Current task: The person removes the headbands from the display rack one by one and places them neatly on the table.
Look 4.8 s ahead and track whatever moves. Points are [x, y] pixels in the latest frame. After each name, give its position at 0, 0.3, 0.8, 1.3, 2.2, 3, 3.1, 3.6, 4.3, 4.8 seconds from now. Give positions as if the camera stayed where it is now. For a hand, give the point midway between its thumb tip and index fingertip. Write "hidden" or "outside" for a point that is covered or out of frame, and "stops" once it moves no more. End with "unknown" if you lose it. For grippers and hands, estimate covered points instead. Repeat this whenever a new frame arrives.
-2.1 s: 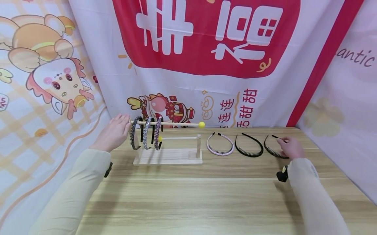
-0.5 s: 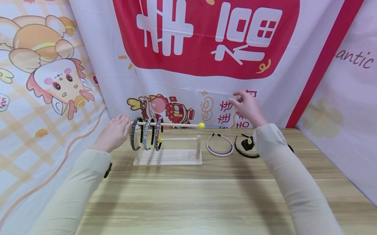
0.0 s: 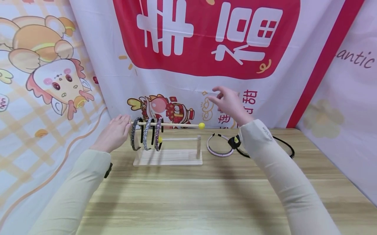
purple rhinestone toothed headband: [157, 133] [157, 133] [157, 133] [157, 133] [157, 134] [161, 134] [162, 134] [166, 132] [175, 132] [182, 130]
right hand: [207, 95] [194, 96] [174, 103] [160, 114] [151, 126] [154, 125] [155, 123] [159, 120] [170, 120] [179, 117]

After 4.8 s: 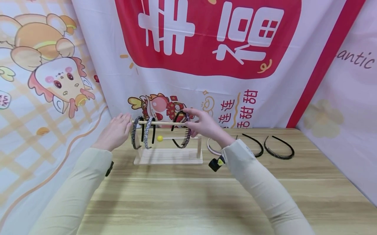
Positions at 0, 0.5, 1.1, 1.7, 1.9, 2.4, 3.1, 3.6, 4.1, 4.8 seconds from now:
purple rhinestone toothed headband: [183, 129] [194, 126] [210, 124] [226, 129] [228, 133] [233, 148] [232, 164] [232, 170] [232, 175] [232, 177]
right hand: [181, 116] [194, 113] [212, 112] [229, 118] [232, 122] [235, 137] [234, 157] [237, 176] [233, 186] [232, 187]

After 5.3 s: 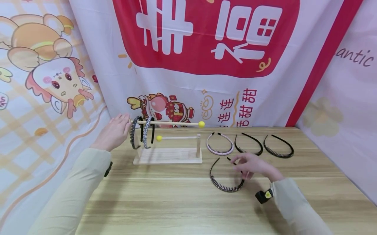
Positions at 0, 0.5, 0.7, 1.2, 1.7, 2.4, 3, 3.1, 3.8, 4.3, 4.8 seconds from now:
silver rhinestone toothed headband: [147, 132] [147, 132] [147, 132] [147, 132] [147, 132] [147, 132] [146, 133] [147, 133] [151, 129] [159, 121] [169, 116]
right hand: [228, 165] [217, 137] [210, 128] [192, 113] [168, 109] [145, 118] [140, 124] [141, 124] [147, 119] [155, 112] [168, 108]

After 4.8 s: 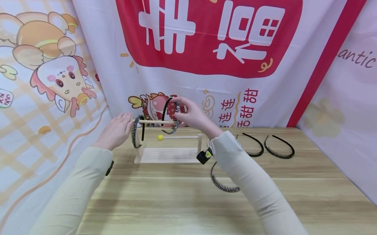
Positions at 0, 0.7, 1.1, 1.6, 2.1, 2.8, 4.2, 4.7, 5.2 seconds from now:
silver rhinestone toothed headband: [171, 116] [187, 113] [199, 113] [211, 116] [223, 120] [244, 132] [261, 157] [261, 168] [263, 174]
right hand: [170, 107] [189, 105] [201, 105] [215, 108] [228, 112] [249, 124] [266, 153] [269, 172] [267, 185]

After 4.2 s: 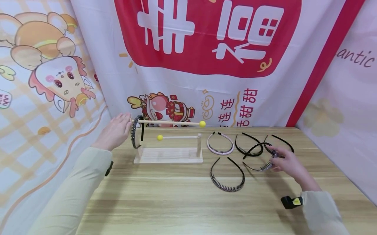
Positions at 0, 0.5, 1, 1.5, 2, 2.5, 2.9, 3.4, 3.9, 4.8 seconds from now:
silver rhinestone toothed headband: [260, 157] [261, 168] [263, 174] [268, 175] [262, 173] stops
right hand: [266, 153] [269, 172] [266, 185] [265, 186] [262, 161] [244, 131] [223, 115] [204, 108] [182, 106] [149, 112]

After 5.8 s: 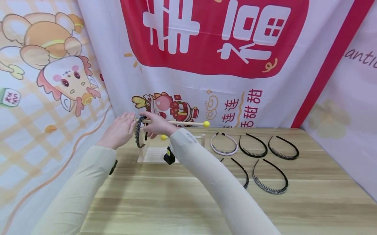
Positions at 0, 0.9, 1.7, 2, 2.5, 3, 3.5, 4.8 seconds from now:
dark gray rhinestone toothed headband: [140, 131] [152, 130] [169, 121] [178, 118] [190, 115] [202, 115] [216, 116] [262, 126]
right hand: [138, 121] [147, 119] [169, 111] [180, 107] [193, 105] [205, 105] [220, 106] [268, 118]

